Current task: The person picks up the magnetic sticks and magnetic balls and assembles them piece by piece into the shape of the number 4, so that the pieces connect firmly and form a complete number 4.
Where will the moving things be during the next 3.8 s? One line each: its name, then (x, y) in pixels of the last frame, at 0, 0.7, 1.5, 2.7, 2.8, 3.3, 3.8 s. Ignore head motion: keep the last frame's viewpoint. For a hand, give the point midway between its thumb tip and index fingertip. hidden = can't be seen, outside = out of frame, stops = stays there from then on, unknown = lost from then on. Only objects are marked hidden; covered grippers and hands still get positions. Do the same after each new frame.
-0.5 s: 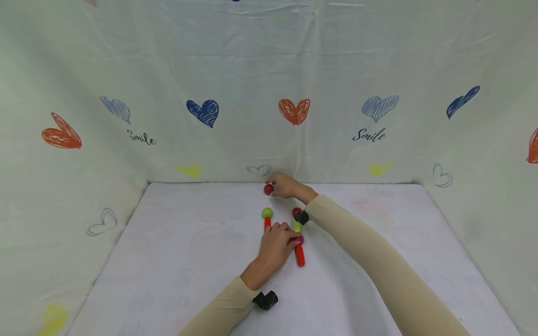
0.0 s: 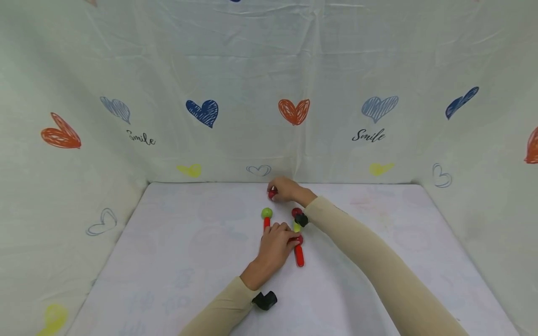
red magnetic ball: (272, 193) (295, 193) (314, 232) (307, 274) (306, 274) (304, 272) (302, 272)
right hand: (268, 196) (290, 195) (310, 235) (303, 279) (303, 278) stops

